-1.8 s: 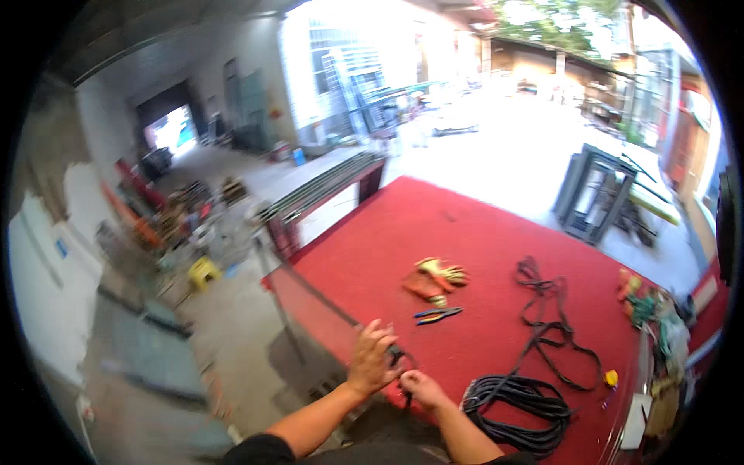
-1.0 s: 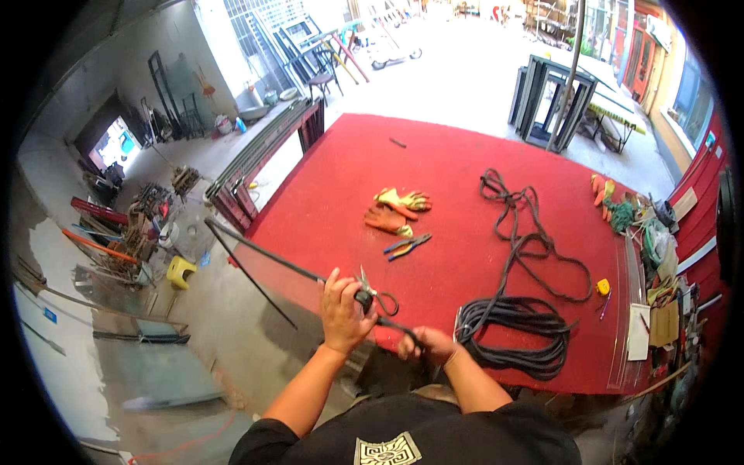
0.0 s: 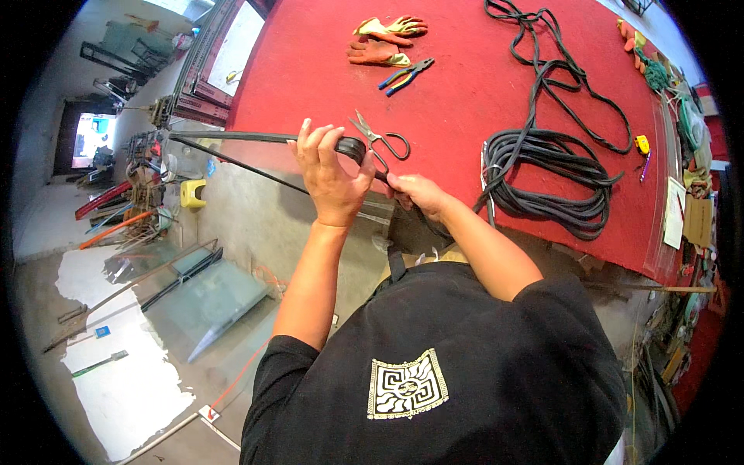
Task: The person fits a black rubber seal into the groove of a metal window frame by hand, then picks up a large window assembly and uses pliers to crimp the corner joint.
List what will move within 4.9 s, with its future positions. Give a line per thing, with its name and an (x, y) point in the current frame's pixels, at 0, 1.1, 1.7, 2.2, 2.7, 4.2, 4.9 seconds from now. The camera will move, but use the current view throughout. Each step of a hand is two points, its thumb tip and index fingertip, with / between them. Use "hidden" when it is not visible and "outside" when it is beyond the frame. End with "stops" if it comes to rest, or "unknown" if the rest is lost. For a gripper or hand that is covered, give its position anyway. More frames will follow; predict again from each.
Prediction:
long black rubber seal strip: (381, 177) (375, 152) (372, 172) (375, 176) (380, 162) (434, 210) (443, 246)
left hand: (369, 154)/(342, 130) (373, 153)/(349, 129) (367, 156)/(342, 135) (370, 158)/(345, 133) (375, 157)/(349, 128) (378, 202)/(395, 179) (374, 193)/(390, 175)
right hand: (389, 176)/(389, 200) (393, 178)/(393, 173) (385, 182)/(387, 179) (387, 187)/(390, 181) (392, 180)/(395, 177) (523, 147)/(524, 149) (577, 293)/(566, 273)

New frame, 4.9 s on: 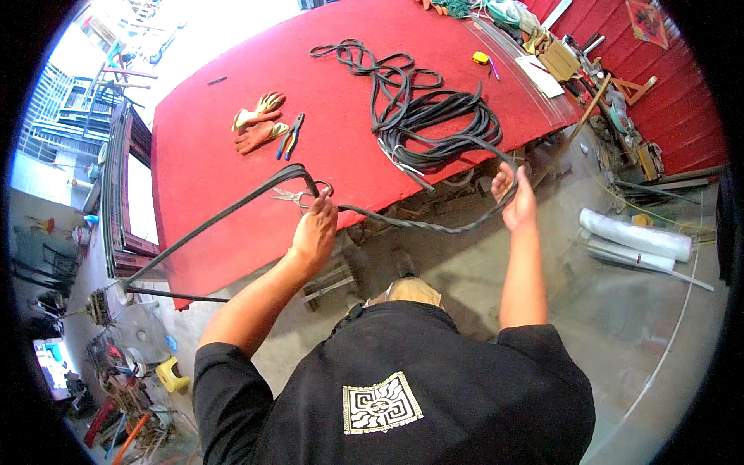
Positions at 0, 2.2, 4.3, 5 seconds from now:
long black rubber seal strip: (407, 224) (379, 177) (364, 222) (343, 218)
right hand: (520, 168)/(502, 167) outside (441, 241)/(444, 228) (352, 228)/(349, 218)

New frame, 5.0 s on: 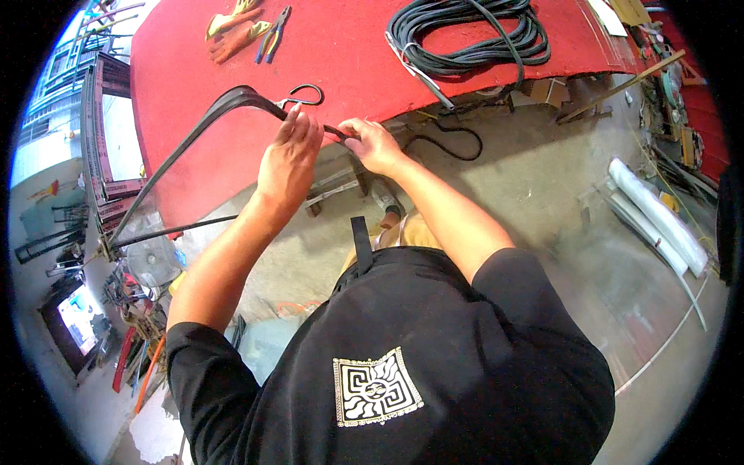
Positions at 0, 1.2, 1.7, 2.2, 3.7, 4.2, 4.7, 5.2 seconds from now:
long black rubber seal strip: (334, 131) (319, 128) (348, 139) (340, 118) (354, 141) (336, 145) stops
left hand: (305, 153)/(318, 124) (307, 156)/(315, 125) (330, 160)/(336, 127) (343, 163)/(345, 138) (335, 154)/(331, 141) (318, 151)/(320, 146) stops
right hand: (347, 141)/(344, 129) (325, 131)/(329, 137) (356, 148)/(357, 144) (360, 139)/(362, 137) (352, 151)/(358, 149) (337, 153)/(348, 159) (333, 151)/(339, 149) (329, 151)/(338, 155)

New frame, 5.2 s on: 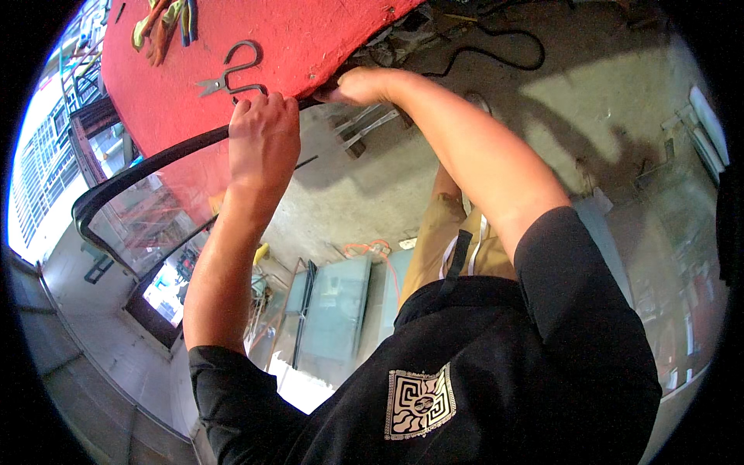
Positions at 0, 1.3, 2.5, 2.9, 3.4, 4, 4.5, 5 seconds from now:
long black rubber seal strip: (309, 101) (314, 103) (338, 98) (347, 95) (341, 84) (343, 92) (345, 92) (350, 87)
left hand: (285, 120)/(285, 118) (282, 129)/(283, 117) (303, 133)/(307, 105) (306, 126)/(310, 100) (311, 113)/(314, 86) (325, 124)/(327, 94) (328, 105)/(326, 95) (325, 94)/(323, 93)
right hand: (313, 106)/(339, 101) (321, 97)/(327, 82) (359, 102)/(360, 88) (378, 88)/(380, 90) (360, 82)/(359, 75) (353, 91)/(350, 84) (360, 93)/(357, 80) (361, 77)/(361, 74)

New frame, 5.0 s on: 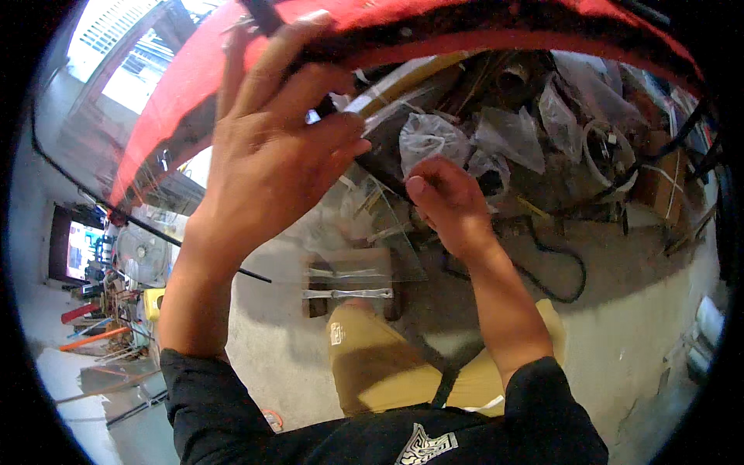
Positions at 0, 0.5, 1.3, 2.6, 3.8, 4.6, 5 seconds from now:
long black rubber seal strip: (386, 177) (384, 191) (397, 208) (427, 235) (433, 253) (432, 265) (423, 251)
left hand: (349, 144)/(348, 133) (357, 174)/(363, 152) (372, 201)/(376, 183) (403, 220)/(404, 208) (408, 237)/(411, 218) (411, 246)/(414, 233) (401, 243)/(405, 232)
right hand: (406, 185)/(408, 181) (388, 171)/(396, 177) (405, 191)/(410, 192) (428, 205)/(432, 212) (433, 225)/(431, 232) (425, 237)/(427, 244) (430, 245)/(429, 250)

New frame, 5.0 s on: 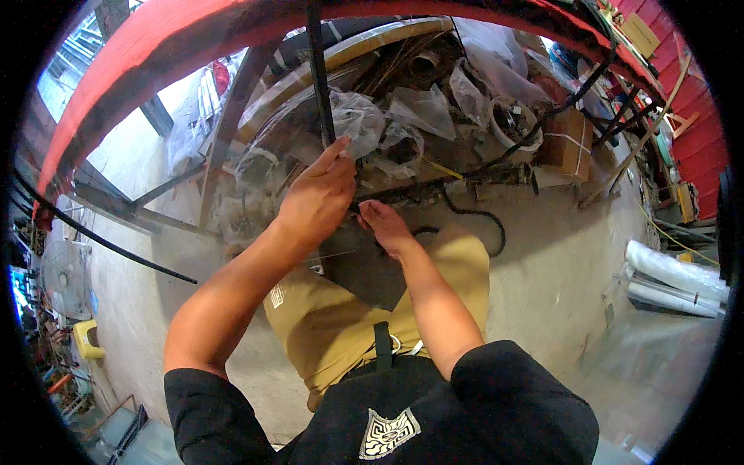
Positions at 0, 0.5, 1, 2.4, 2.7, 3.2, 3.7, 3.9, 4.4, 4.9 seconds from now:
long black rubber seal strip: (356, 209) (354, 211) (361, 230) (371, 214) (358, 231) (356, 227) (357, 236) (357, 245) (354, 227) (364, 239)
left hand: (339, 196)/(341, 187) (340, 200)/(341, 189) (343, 204)/(343, 190) (342, 215)/(353, 192) (341, 217)/(350, 199) (338, 220)/(348, 204) (339, 234)/(345, 213) (337, 234)/(344, 214) (336, 232)/(345, 211) (331, 231)/(337, 213)
right hand: (359, 206)/(358, 214) (352, 205)/(352, 214) (367, 220)/(360, 225) (380, 212)/(378, 215) (360, 233)/(360, 237) (360, 227)/(360, 235) (356, 239)/(356, 242) (356, 262)/(359, 258) (396, 183)/(400, 169) (388, 258)/(391, 241)

